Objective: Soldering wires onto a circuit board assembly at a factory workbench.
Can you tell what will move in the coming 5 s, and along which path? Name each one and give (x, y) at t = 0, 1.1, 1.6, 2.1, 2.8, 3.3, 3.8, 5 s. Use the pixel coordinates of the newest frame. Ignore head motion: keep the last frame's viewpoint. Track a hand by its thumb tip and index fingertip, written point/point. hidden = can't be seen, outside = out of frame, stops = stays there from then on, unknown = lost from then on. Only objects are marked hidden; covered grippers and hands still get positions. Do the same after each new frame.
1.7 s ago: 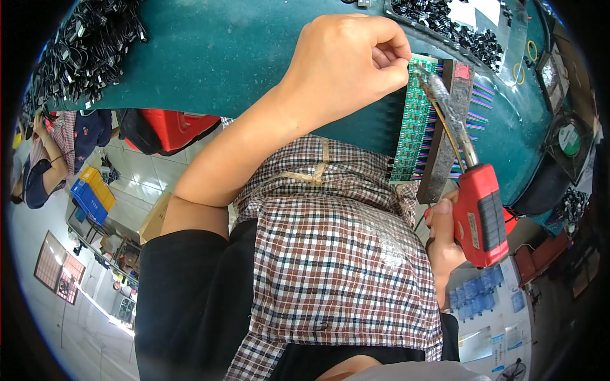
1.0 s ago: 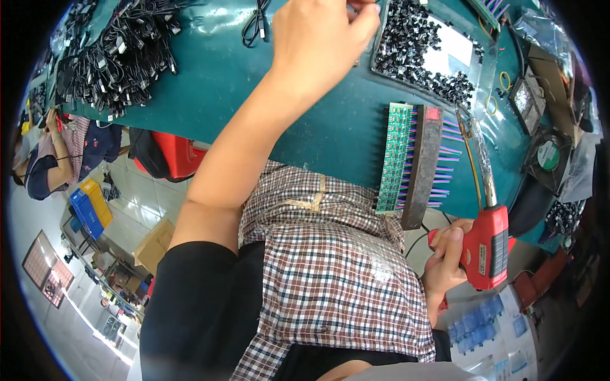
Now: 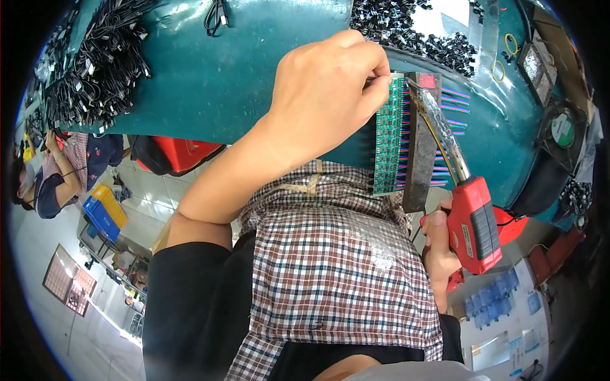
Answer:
red soldering gun: (471, 205) (476, 201) (474, 202) (470, 198) (477, 204) (473, 197) (482, 209) (502, 200)
bundled black USB cable: (216, 13) (216, 13) (216, 13) (216, 13) (216, 13) (216, 13) hidden (374, 169)
left hand: (385, 78)/(376, 74) (381, 75)/(368, 75) (382, 75)/(370, 73) (384, 76)/(372, 74) (391, 70)/(379, 69) (386, 77)/(375, 73) outside (401, 172)/(395, 167)
right hand: (436, 211)/(443, 207) (439, 203)/(444, 209) (437, 207)/(441, 212) (435, 207)/(440, 206) (441, 210)/(445, 208) (437, 206)/(443, 201) (449, 210)/(453, 206) (423, 205)/(460, 179)

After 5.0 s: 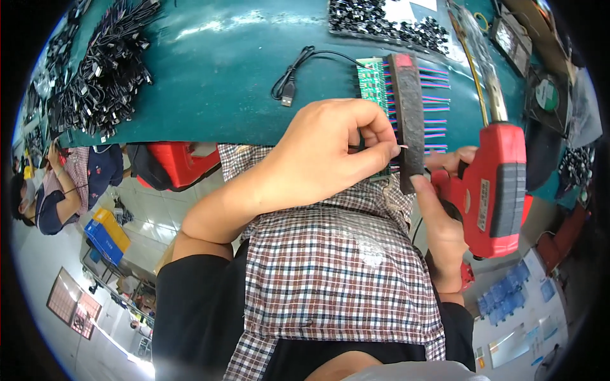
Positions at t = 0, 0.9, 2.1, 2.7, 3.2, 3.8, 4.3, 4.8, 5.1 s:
red soldering gun: (496, 167) (515, 154) (488, 168) (464, 183) (458, 175) (468, 182) (465, 182) (459, 180) (469, 183)
left hand: (390, 151)/(383, 146) (411, 161)/(402, 159) (379, 104)/(371, 98) (364, 62)/(346, 68) (364, 58)/(342, 66) (364, 58)/(341, 65) (369, 67)/(347, 73) (365, 79)/(348, 80) (363, 80)/(349, 81)
right hand: (417, 187)/(449, 151) (433, 169)/(472, 142) (416, 183)/(441, 155) (426, 198)/(435, 185) (422, 191)/(429, 186) (430, 192)/(439, 195) (428, 197)/(432, 187) (423, 198)/(430, 192) (431, 196)/(437, 191)

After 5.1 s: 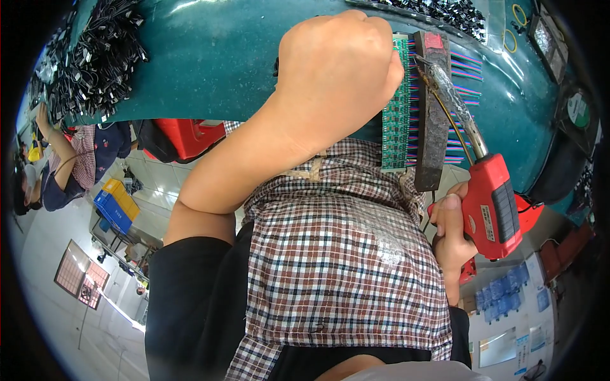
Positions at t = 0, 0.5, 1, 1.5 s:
left hand: (384, 57)/(367, 57) (395, 57)/(378, 54) outside outside
right hand: (447, 194)/(454, 190) (457, 194)/(462, 192) (459, 191)/(462, 190) (460, 190)/(461, 192)

